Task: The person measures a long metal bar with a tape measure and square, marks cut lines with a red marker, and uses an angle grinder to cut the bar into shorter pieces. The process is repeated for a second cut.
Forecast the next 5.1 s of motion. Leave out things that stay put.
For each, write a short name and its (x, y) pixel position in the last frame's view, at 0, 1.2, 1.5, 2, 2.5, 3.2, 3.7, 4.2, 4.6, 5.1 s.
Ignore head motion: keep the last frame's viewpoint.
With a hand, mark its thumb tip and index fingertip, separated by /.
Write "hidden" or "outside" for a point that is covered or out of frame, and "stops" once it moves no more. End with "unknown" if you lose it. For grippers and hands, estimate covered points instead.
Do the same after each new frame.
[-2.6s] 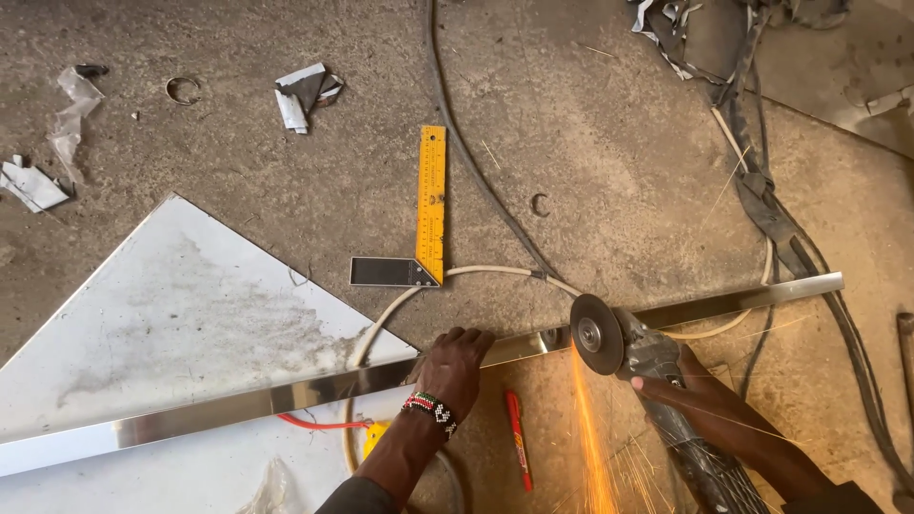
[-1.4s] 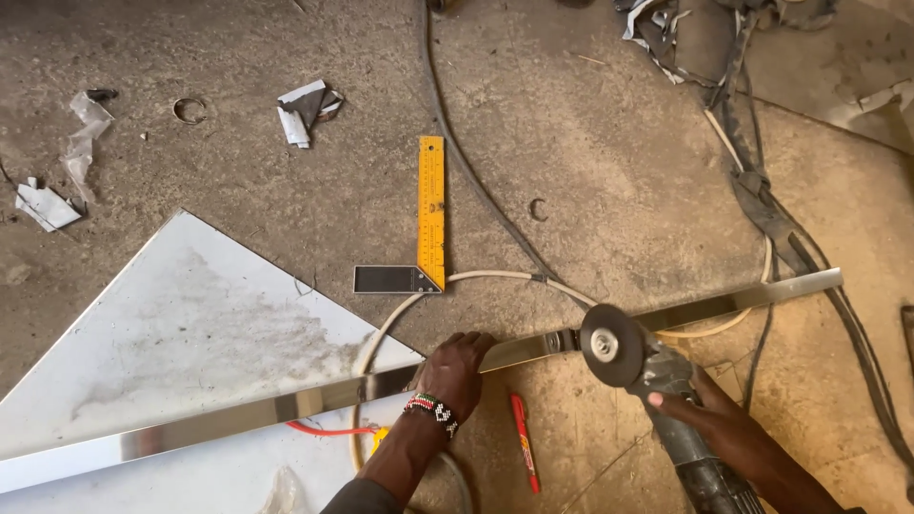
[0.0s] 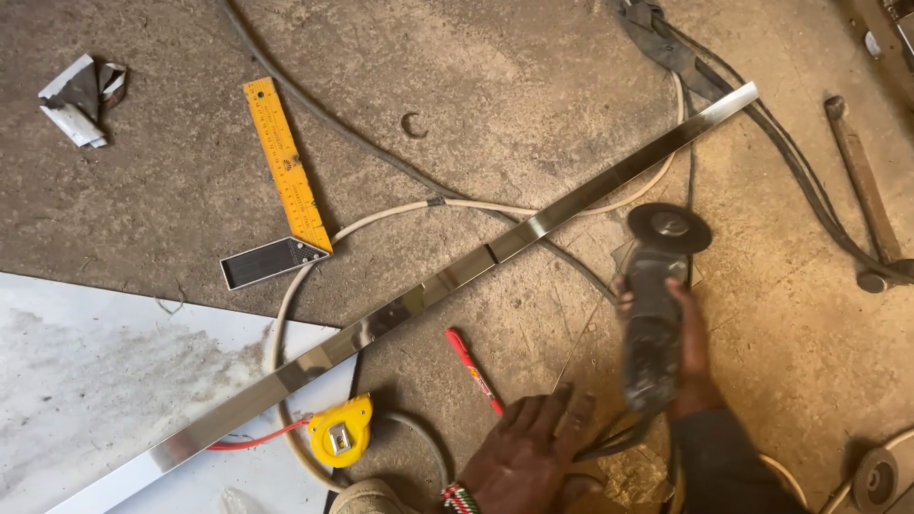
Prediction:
grey angle grinder: (654, 314) (691, 289) stops
long shiny metal bar: (278, 383) (260, 394) (252, 401) (275, 388) (301, 384) (276, 390) (306, 331) (341, 311) stops
short shiny metal bar piece: (631, 167) (631, 167) (619, 164) (598, 118) stops
yellow try square: (293, 183) (293, 183) (293, 183) (293, 183) (293, 183) (293, 183) (293, 183) (249, 185) stops
red marker: (476, 373) (476, 373) (476, 373) (476, 373) (476, 373) (476, 373) (476, 373) (476, 373) (455, 369) (507, 381)
red marker cap: (456, 340) (456, 340) (456, 340) (456, 340) (456, 340) (456, 340) (456, 340) (456, 340) (448, 345) (485, 358)
left hand: (594, 483)/(590, 393) (366, 358)/(368, 314) (327, 380)/(323, 343) (352, 351)/(361, 320) (361, 350)/(344, 317) (143, 478)/(131, 454) (181, 352)/(158, 330) (275, 299)/(278, 273) (453, 350)/(451, 364) (373, 432)/(361, 401)
right hand: (668, 279)/(635, 269) (559, 311)/(559, 301) (528, 202)/(531, 213) (527, 292)/(522, 287) (501, 371)/(494, 361) (420, 320)/(418, 280) (424, 290)/(417, 257) (487, 365)/(495, 349) (450, 382)/(452, 365) (440, 406)/(437, 382)

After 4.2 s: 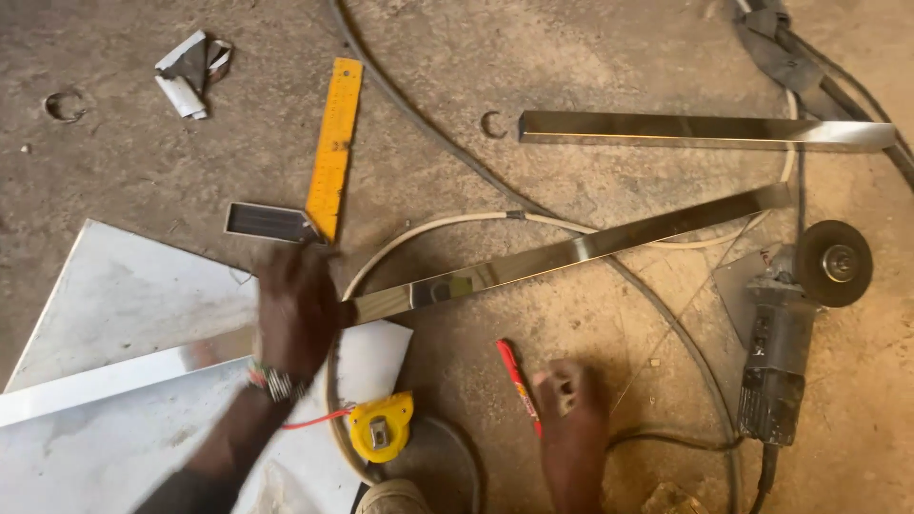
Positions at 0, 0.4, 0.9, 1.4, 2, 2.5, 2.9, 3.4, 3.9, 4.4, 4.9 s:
yellow tape measure: (380, 428) (380, 428) (382, 417) (429, 424) (380, 411) (311, 374) (293, 342) (292, 337) (291, 333) stops
red marker: (521, 387) (508, 380) (565, 405) (565, 405) (565, 405) (565, 405) (565, 405) (576, 388) (581, 391) (570, 258) (433, 250)
red marker cap: (507, 353) (503, 353) (542, 374) (542, 374) (542, 374) (542, 374) (542, 374) (563, 365) (541, 374) (532, 379) (532, 379)
left hand: (342, 281)/(348, 256) (511, 361)/(506, 376) (416, 427)/(408, 394) (460, 403)/(456, 402) (424, 366)/(408, 395) (348, 337)/(355, 335) (336, 308)/(311, 338) (332, 305)/(310, 331) (329, 304)/(307, 330) (320, 316)/(307, 328) (304, 331)/(310, 327)
right hand: (542, 382)/(553, 366) (502, 394)/(506, 376) (489, 417)/(488, 391) (538, 346)/(541, 344) (592, 287)/(591, 305) (668, 233)/(667, 236) (604, 342)/(604, 344) (560, 392)/(555, 363) (627, 370)/(594, 368) (561, 267)/(554, 237) (420, 264)/(420, 265)

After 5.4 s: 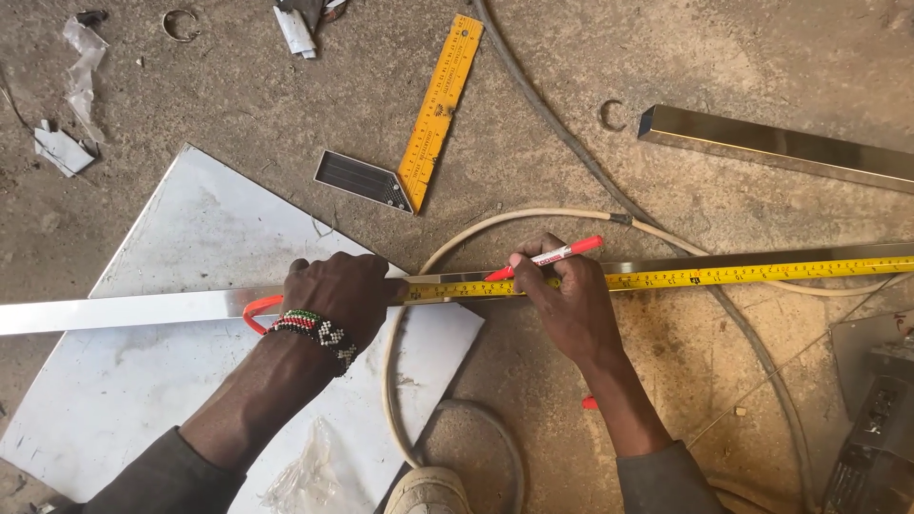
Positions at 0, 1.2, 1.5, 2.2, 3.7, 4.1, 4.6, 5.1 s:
yellow try square: (433, 128) (433, 128) (433, 128) (433, 128) (480, 233) (458, 234) stops
yellow tape measure: (364, 297) (395, 406) (373, 435) (472, 382) (499, 379) stops
red marker: (546, 258) (572, 360) (549, 405) (648, 444) (635, 378) (584, 340) (532, 329) (544, 363)
left hand: (376, 298)/(379, 296) (484, 404)/(457, 363) (467, 430)/(441, 377) (523, 375)/(507, 373) (414, 333)/(461, 307) (424, 336)/(459, 306) (437, 339)/(458, 307) (435, 341)/(457, 308)
right hand: (517, 265)/(514, 271) (550, 359)/(541, 341) (525, 393)/(520, 392) (602, 426)/(605, 420) (598, 338)/(571, 316) (554, 323)/(554, 314) (512, 326)/(506, 301) (522, 352)/(520, 331)

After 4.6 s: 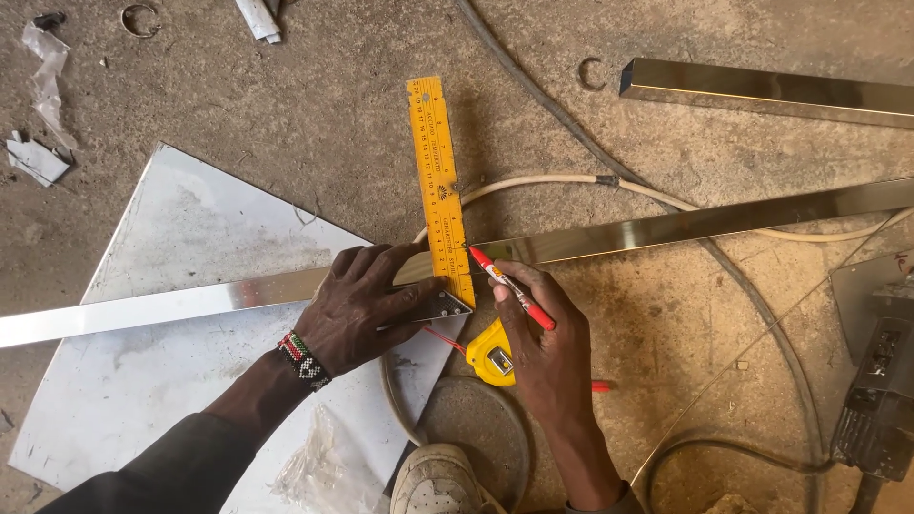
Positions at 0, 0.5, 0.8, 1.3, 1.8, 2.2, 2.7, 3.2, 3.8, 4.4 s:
long shiny metal bar: (436, 263) (436, 263) (444, 264) (453, 268) (484, 245) (484, 245) (484, 245) (484, 245) (484, 256) (486, 247)
yellow try square: (443, 208) (443, 209) (429, 211) (445, 223) (508, 182) (516, 183) (518, 181) (521, 184) (527, 207) (524, 186)
red marker: (511, 287) (528, 321) (559, 236) (550, 229) (717, 193) (680, 246) (598, 265) (658, 226) (596, 191) (654, 238)
left hand: (430, 315)/(447, 280) (428, 318)/(446, 282) (400, 323)/(430, 287) (418, 328)/(442, 292) (474, 300)/(510, 261) (482, 301)/(523, 254) (487, 300)/(525, 253) (484, 304)/(522, 254) (491, 314)/(510, 273) (503, 304)/(528, 255)
right hand: (500, 292)/(493, 269) (513, 318)/(510, 299) (541, 279)/(541, 247) (551, 280)/(553, 267) (672, 227)/(676, 200) (689, 239)/(669, 222) (593, 267)/(585, 249) (626, 262)/(619, 230) (583, 266)/(588, 226) (646, 246)/(624, 218)

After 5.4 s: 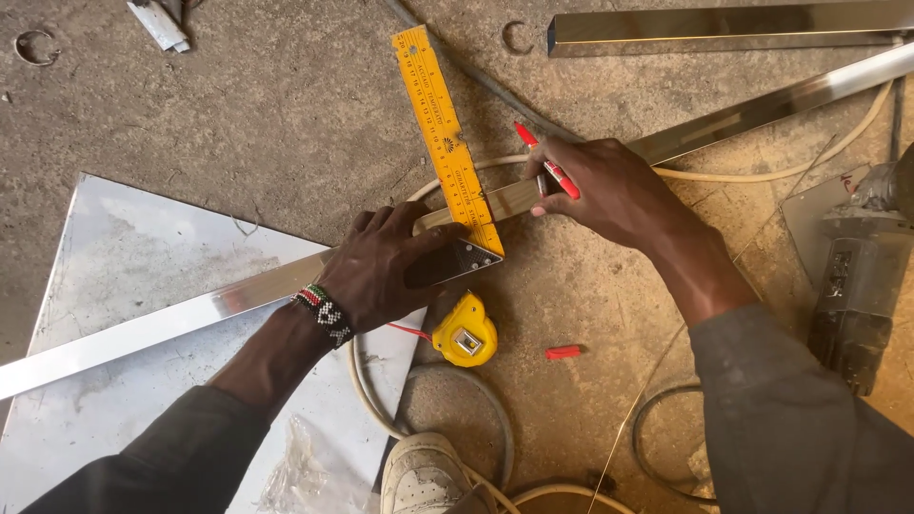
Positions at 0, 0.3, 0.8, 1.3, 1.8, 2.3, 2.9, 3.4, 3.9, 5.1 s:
grey angle grinder: (863, 280) (863, 280) (863, 280) (863, 280) (863, 280) (863, 280) (863, 280) (863, 280) (863, 280) (889, 264)
long shiny metal bar: (428, 226) (435, 234) (432, 223) (432, 223) (432, 223) (428, 251) (450, 244) stops
yellow try square: (451, 158) (458, 168) (451, 147) (450, 150) (448, 150) (459, 182) (354, 104) (339, 110) stops
red marker: (547, 160) (549, 166) (571, 151) (526, 208) (580, 147) (547, 164) (568, 177) (617, 345) (609, 371) (476, 130)
red marker cap: (563, 351) (563, 351) (563, 351) (563, 351) (563, 351) (563, 351) (563, 351) (563, 351) (558, 338) (436, 146)
left hand: (442, 287)/(468, 221) (449, 292)/(468, 237) (452, 279)/(469, 226) (448, 279)/(471, 224) (451, 279)/(465, 230) (436, 298)/(464, 242) (376, 220)/(373, 185) (538, 365)/(562, 349) (559, 336)/(560, 335) (425, 200)/(410, 172)
right hand: (539, 209)/(538, 176) (541, 231)/(542, 179) (548, 184)/(546, 147) (519, 216)/(512, 200) (560, 203)/(551, 165) (535, 234)/(545, 198) (563, 230)/(549, 198) (621, 371)/(624, 355) (634, 395)/(629, 376) (821, 271)/outside

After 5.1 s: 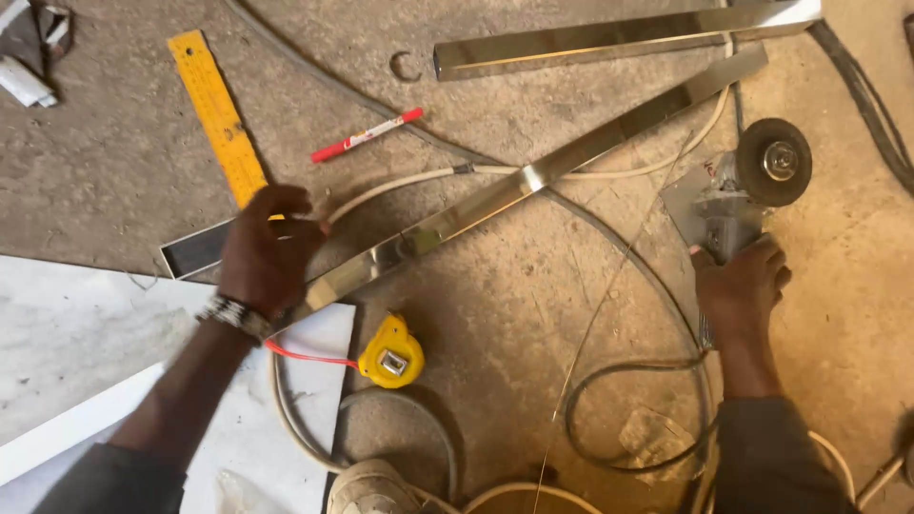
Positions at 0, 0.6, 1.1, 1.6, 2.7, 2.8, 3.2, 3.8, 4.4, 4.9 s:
grey angle grinder: (735, 231) (595, 277) (541, 295) (565, 273) (600, 263) (598, 269) (590, 275) (582, 269) (566, 243) (551, 228)
long shiny metal bar: (386, 257) (386, 257) (386, 257) (386, 257) (358, 279) (359, 279) (355, 282) (351, 283) (338, 293) (331, 299)
left hand: (322, 227)/(304, 201) (607, 449)/(575, 340) (510, 475)/(500, 365) (517, 414)/(510, 346) (387, 262)/(412, 221) (388, 259)/(412, 224) (386, 265)/(411, 227) (383, 266)/(410, 229) (389, 267)/(410, 230) (392, 271)/(412, 231)
right hand: (692, 244)/(764, 242) (588, 319)/(578, 292) (530, 292)/(528, 258) (557, 290)/(546, 255) (604, 294)/(625, 168) (604, 304)/(619, 179) (597, 309)/(608, 186) (588, 301)/(606, 181) (586, 286)/(617, 161) (570, 267)/(607, 150)

